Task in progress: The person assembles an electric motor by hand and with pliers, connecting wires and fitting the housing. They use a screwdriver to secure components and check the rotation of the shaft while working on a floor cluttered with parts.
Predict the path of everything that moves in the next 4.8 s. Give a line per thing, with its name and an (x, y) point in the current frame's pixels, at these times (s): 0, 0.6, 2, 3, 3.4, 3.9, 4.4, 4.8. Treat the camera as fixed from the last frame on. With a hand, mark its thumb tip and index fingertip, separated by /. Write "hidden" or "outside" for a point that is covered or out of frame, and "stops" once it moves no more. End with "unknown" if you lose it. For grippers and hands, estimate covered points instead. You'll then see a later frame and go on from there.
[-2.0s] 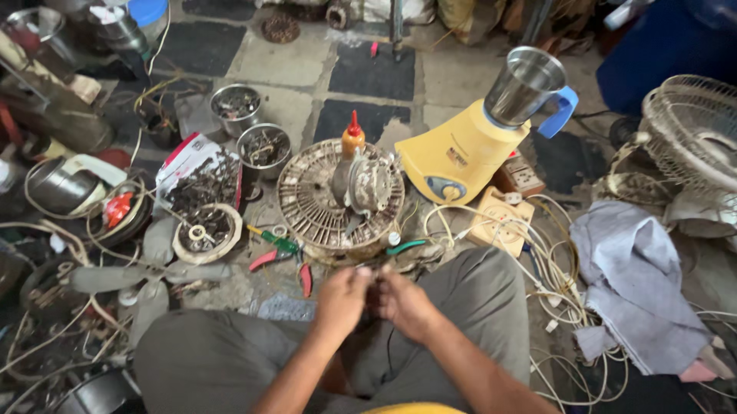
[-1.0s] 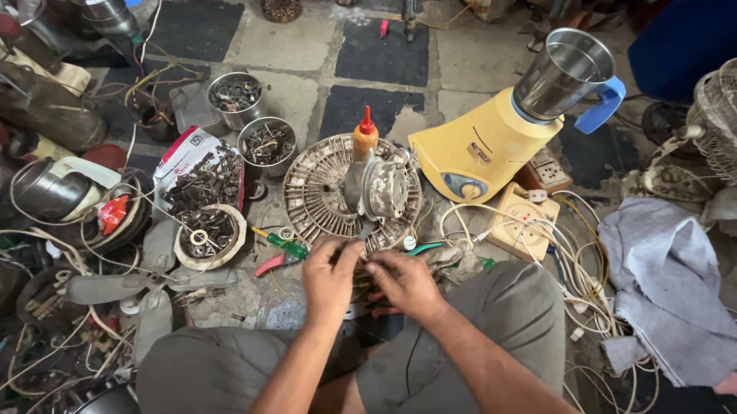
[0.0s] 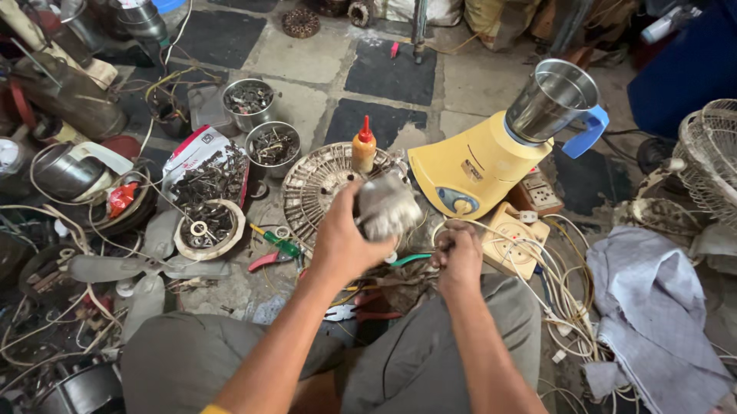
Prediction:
grey and cream electric motor: (386, 207) (402, 263) (390, 251) (385, 245) stops
left hand: (391, 240)/(363, 184) (363, 285)/(363, 224) (409, 268)/(364, 229) (406, 273)/(352, 220) (403, 270)/(352, 221) (405, 277)/(357, 224) (398, 275)/(353, 224) (400, 277)/(359, 223)
right hand: (456, 230)/(444, 224) (445, 261)/(412, 257) (412, 261)/(420, 251) (423, 260)/(419, 268) (421, 258)/(420, 268) (417, 268)/(418, 276) (414, 256)/(413, 271) (417, 243)/(414, 267)

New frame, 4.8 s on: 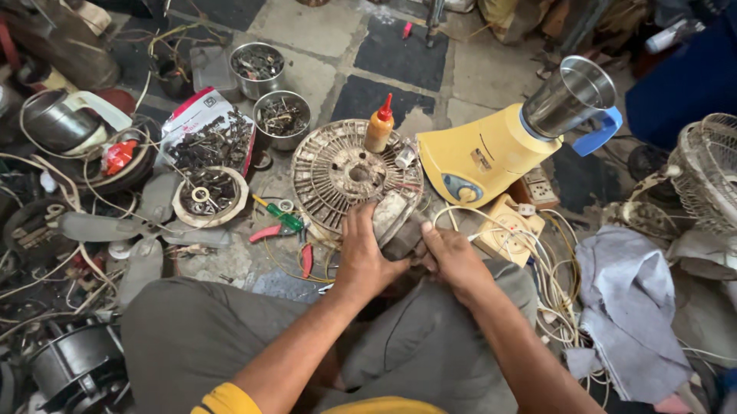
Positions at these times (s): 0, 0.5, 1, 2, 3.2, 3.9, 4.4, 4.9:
grey and cream electric motor: (398, 225) (411, 228) (399, 222) (378, 208) (362, 199) (347, 196) (359, 195) (358, 194)
left hand: (409, 258)/(375, 201) (413, 265)/(386, 201) (405, 252)/(375, 190) (348, 223)/(391, 173) (333, 180)/(328, 184) (333, 196)/(317, 179) (345, 200)/(321, 177) (356, 206)/(323, 170)
right hand: (427, 226)/(421, 250) (434, 240)/(427, 262) (453, 233)/(444, 236) (371, 240)/(410, 198) (354, 227)/(388, 206) (375, 186)/(375, 190) (387, 189)/(387, 199) (389, 186)/(381, 202)

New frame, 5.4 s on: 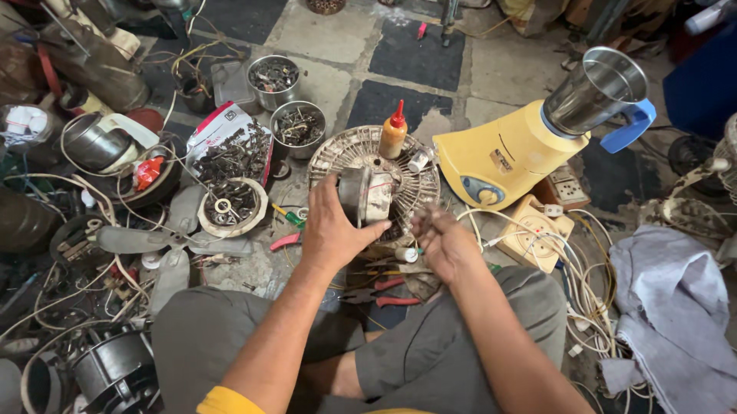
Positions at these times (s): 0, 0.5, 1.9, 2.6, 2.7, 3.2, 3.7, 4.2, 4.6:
right hand: (433, 214)/(423, 209) (411, 193)/(408, 190) (402, 182)/(403, 187) (401, 186)/(402, 193) (401, 179)/(405, 198) (407, 180)/(400, 170) (408, 182)/(398, 171) (408, 187)/(397, 166) (404, 187)/(395, 171)

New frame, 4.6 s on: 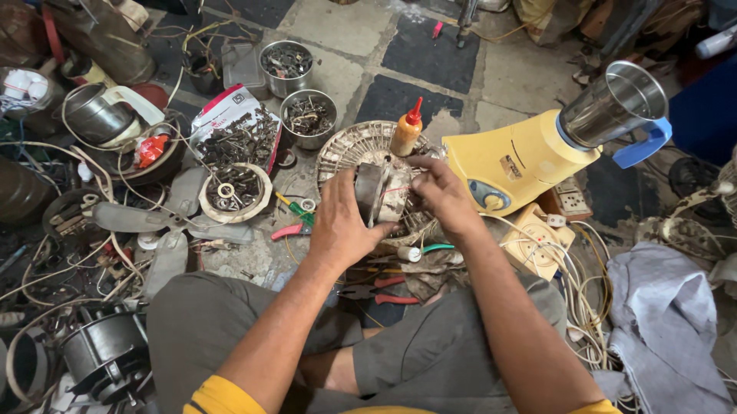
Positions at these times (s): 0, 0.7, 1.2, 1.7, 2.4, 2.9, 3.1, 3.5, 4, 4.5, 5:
grey and cream electric motor: (383, 193) (407, 202) (406, 225) (350, 209) (357, 212) (385, 221) (387, 231) (398, 239) (397, 236) (395, 235) (382, 230)
teal-handled long-nose pliers: (433, 247) hidden hidden (433, 250) (521, 232) (510, 211) (493, 227) (450, 220) (446, 218) (445, 217) (438, 210)
left hand: (394, 227)/(350, 165) (402, 251)/(390, 187) (393, 251)/(397, 197) (323, 212)/(342, 201) (342, 215)/(343, 186) (385, 221)/(361, 188) (374, 216)/(380, 197) (375, 220)/(384, 207) (370, 219)/(387, 213) (367, 219)/(391, 220) (356, 216)/(371, 204)
right hand: (416, 184)/(408, 167) (399, 223)/(413, 205) (437, 232)/(429, 192) (448, 254)/(449, 247) (540, 233)/(532, 226) (501, 232)/(521, 225) (476, 245)/(501, 210) (471, 238)/(469, 185) (470, 232)/(468, 185) (464, 231)/(464, 185) (451, 235)/(455, 191)

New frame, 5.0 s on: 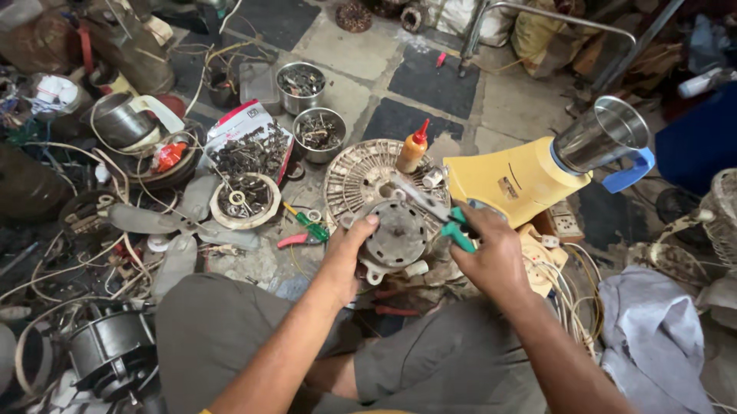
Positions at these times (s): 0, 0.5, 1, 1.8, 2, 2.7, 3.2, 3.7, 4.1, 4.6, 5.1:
grey and cream electric motor: (393, 236) (356, 232) (389, 220) (378, 208) (379, 206) (377, 202) (377, 201) (377, 202) (374, 200) stops
left hand: (370, 221)/(384, 212) (312, 214)/(364, 216) (348, 206)/(387, 218) (380, 223)/(360, 174) (380, 223)/(362, 178) (378, 220)/(359, 168) stops
right hand: (458, 244)/(462, 202) (432, 236)/(447, 206) (402, 235)/(405, 204) (391, 228)/(403, 189) (397, 215)/(409, 202) (400, 223)/(397, 211) (401, 220)/(399, 210) (400, 215)/(404, 201) (390, 195)/(396, 198) stops

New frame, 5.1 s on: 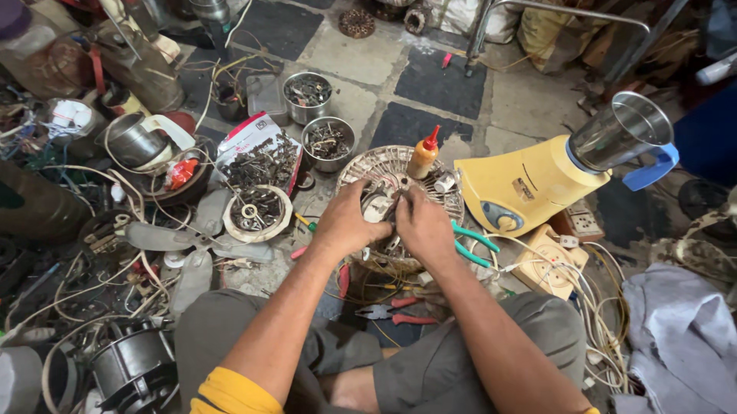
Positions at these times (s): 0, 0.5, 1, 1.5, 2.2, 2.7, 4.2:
grey and cream electric motor: (380, 207) (379, 206) (384, 209) (382, 208) (380, 215) (394, 227) (359, 195)
left hand: (388, 229)/(367, 177) (391, 224)/(361, 173) (399, 218)/(355, 182) (398, 218)/(381, 187) (340, 196)/(375, 192) (339, 214)/(392, 207) (368, 201)/(337, 174)
right hand: (403, 199)/(408, 199) (402, 196)/(407, 198) (400, 239)/(407, 235) (401, 235)/(406, 238) (414, 250)/(410, 235) (428, 248)/(414, 270) (402, 317)/(402, 303)

